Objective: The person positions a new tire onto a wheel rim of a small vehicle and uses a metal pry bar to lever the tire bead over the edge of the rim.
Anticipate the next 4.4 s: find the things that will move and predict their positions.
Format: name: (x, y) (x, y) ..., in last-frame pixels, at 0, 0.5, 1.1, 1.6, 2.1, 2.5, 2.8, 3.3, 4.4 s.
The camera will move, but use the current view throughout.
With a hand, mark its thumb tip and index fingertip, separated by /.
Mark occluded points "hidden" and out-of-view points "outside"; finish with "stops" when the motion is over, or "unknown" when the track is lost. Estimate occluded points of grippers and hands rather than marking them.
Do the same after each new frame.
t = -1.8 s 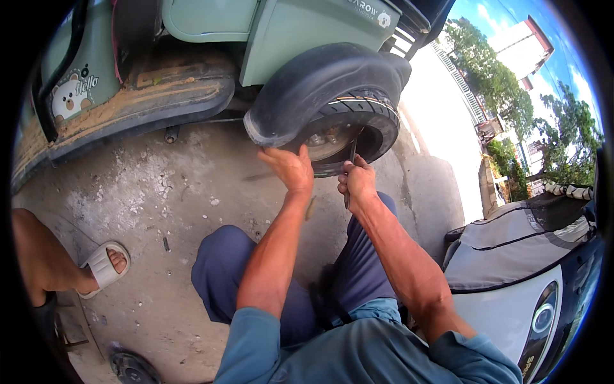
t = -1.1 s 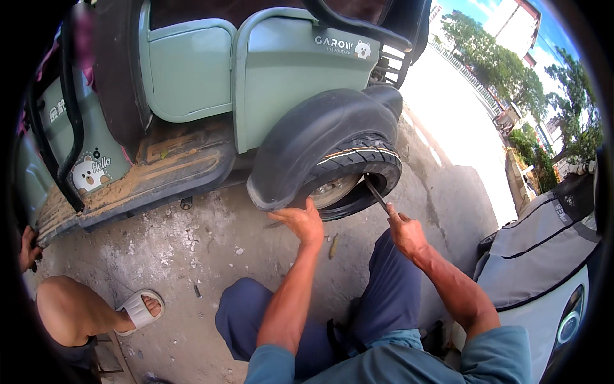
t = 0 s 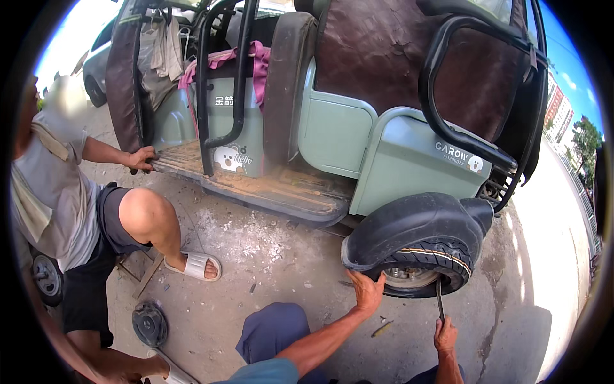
black tire with green sticker: (420, 269) (413, 268) (417, 272) (400, 267) (402, 268) (401, 267) (403, 266) (392, 267) (405, 268)
metal pry bar: (440, 307) (400, 313) (444, 293) (439, 281) (450, 287) (448, 292) (446, 276) (440, 309) (436, 310)
left hand: (382, 274)/(350, 262) (379, 270)/(350, 259) (374, 277)/(350, 269) (344, 271)/(345, 260) (345, 271)/(345, 261) (349, 274)/(337, 271) (348, 271)/(331, 260) (358, 268)/(345, 256) (381, 263)/(374, 200)
right hand: (437, 322)/(441, 319) (391, 325)/(394, 322) (448, 283)/(458, 288) (446, 283)/(467, 270) (448, 280)/(466, 268) (443, 279)/(465, 265) (444, 281)/(464, 265) (452, 332)/(445, 333) (434, 338)/(432, 334)

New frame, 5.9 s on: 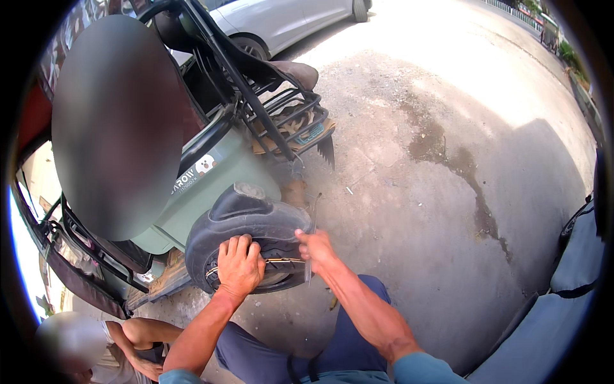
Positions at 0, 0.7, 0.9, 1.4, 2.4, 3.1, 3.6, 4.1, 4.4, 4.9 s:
black tire with green sticker: (267, 267) (251, 273) (265, 264) (270, 258) (259, 265) (273, 262) (287, 257) (312, 257) (316, 260) (306, 262)
metal pry bar: (308, 261) (320, 247) (325, 267) (300, 325) (254, 290) (326, 252) (324, 271) (295, 315) (285, 310) (274, 292)
left hand: (258, 258)/(256, 249) (268, 271)/(262, 263) (285, 306)/(277, 299) (255, 288)/(267, 266) (271, 291)/(280, 271) (254, 290)/(261, 272) (280, 294)/(283, 272) (303, 294)/(307, 273) (303, 295)/(306, 274) (297, 296)/(299, 279)
right hand: (296, 232)/(302, 235) (312, 243)/(314, 238) (325, 277)/(325, 264) (292, 323)/(303, 308) (245, 270)/(243, 246) (304, 252)/(325, 233) (316, 286)/(335, 285) (291, 303)/(293, 299) (284, 297)/(283, 292) (275, 279)/(272, 277)

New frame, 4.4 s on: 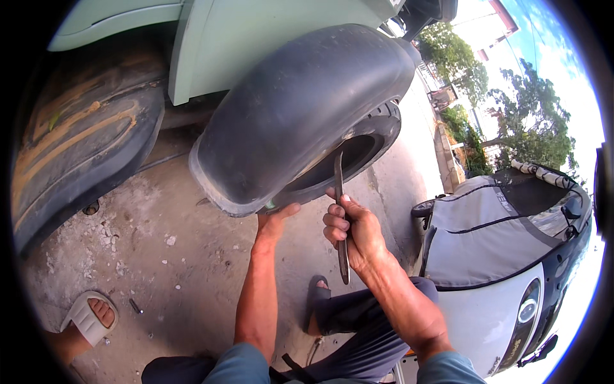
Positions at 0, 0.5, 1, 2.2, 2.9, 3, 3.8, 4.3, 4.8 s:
black tire with green sticker: (341, 158) (341, 158) (334, 152) (297, 140) (301, 140) (299, 140) (304, 138) (326, 142) (333, 150)
metal pry bar: (341, 217) (309, 194) (297, 174) (334, 163) (326, 218) (318, 215) (334, 195) (351, 178) (374, 160)
left hand: (297, 206)/(283, 180) (295, 208)/(290, 184) (297, 197)/(287, 175) (251, 208)/(218, 180) (275, 200)/(240, 176) (266, 202)/(233, 178) (203, 190)/(176, 173) (213, 191)/(183, 170) (250, 155)/(216, 140)
right hand: (345, 197)/(330, 192) (320, 172)/(313, 169) (311, 155)/(308, 153) (340, 174)/(341, 170) (335, 230)/(335, 234) (331, 226)/(330, 227) (346, 202)/(339, 197) (376, 189)/(361, 172) (375, 176)/(367, 168)

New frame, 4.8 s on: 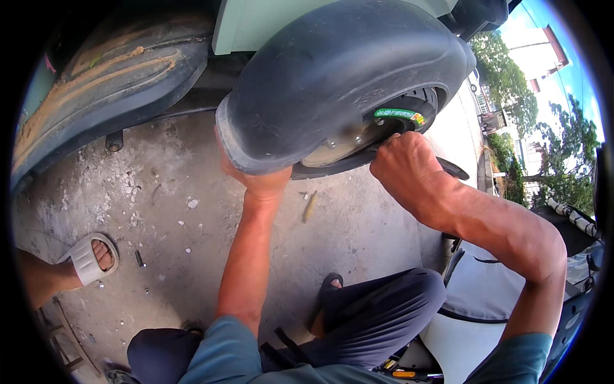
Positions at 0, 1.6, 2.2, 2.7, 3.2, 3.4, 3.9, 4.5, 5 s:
black tire with green sticker: (369, 132) (344, 125) (324, 117) (324, 118) (356, 127) (359, 126) (371, 135) (386, 131) (397, 134)
metal pry bar: (413, 156) (345, 168) (344, 179) (332, 174) (315, 184) (330, 186) (409, 236) (362, 194) (402, 190)
left hand: (282, 126)/(248, 104) (276, 162)/(219, 120) (266, 150)/(216, 132) (268, 168)/(234, 142) (287, 145)/(240, 121) (289, 142)/(253, 122) (300, 141)/(256, 116) (304, 142)/(264, 116) (309, 154)/(296, 132)
right hand: (411, 174)/(404, 164) (340, 169)/(347, 168) (317, 160)/(341, 163) (313, 164)/(332, 170) (303, 178)/(310, 189) (324, 190)/(333, 189) (396, 220)/(383, 211) (363, 171)/(364, 164) (412, 207)/(412, 200)

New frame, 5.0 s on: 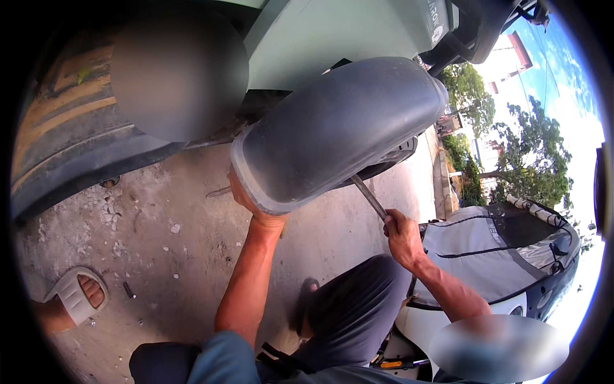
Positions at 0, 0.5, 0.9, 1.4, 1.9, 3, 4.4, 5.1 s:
black tire with green sticker: (379, 163) (390, 172) (391, 168) (406, 177) (407, 171) (394, 170) (400, 171) (396, 159)
metal pry bar: (377, 206) (349, 190) (325, 190) (325, 172) (358, 203) (410, 149) (316, 173) (410, 178)
left hand: (300, 180)/(289, 161) (301, 172)/(276, 153) (285, 168)/(247, 151) (284, 160)/(244, 146) (293, 170)/(252, 151) (285, 168)/(268, 154) (275, 176)/(260, 147) (291, 182)/(272, 154)
right hand: (387, 221)/(386, 214) (363, 199)/(366, 196) (345, 192)/(346, 190) (333, 181)/(321, 193) (367, 210)/(359, 230) (442, 154)/(440, 149) (308, 194)/(297, 195) (427, 198)/(413, 178)

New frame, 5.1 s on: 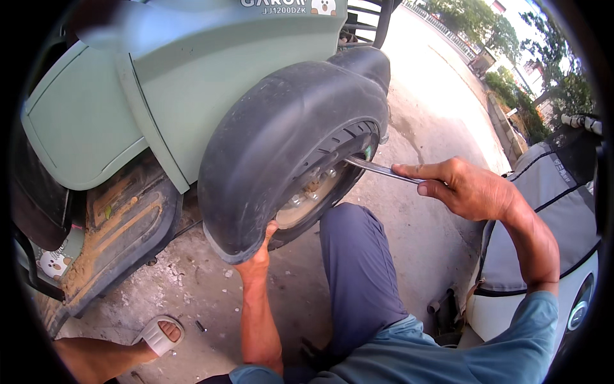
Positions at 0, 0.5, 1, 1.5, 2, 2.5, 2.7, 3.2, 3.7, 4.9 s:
black tire with green sticker: (321, 180) (322, 187) (320, 187) (314, 212) (300, 281) (330, 377) outside outside outside hidden
metal pry bar: (393, 173) (394, 135) (387, 129) (381, 136) (383, 181) hidden hidden hidden hidden hidden
left hand: (275, 222)/(249, 206) (284, 217)/(259, 199) (275, 224)/(249, 201) (272, 202)/(244, 182) (317, 223)/(261, 216) (308, 272)/(298, 266) (321, 314)/(316, 317) (171, 297)/(168, 299) (193, 326)/(193, 323) outside
right hand: (422, 188)/(398, 170) (429, 124)/(414, 122) (425, 107)/(415, 110) (421, 140)/(407, 131) (425, 195)/(419, 177) (352, 197)/(348, 198) (338, 197)/(335, 198) (326, 188)/(324, 187) (344, 156)/(341, 152) outside

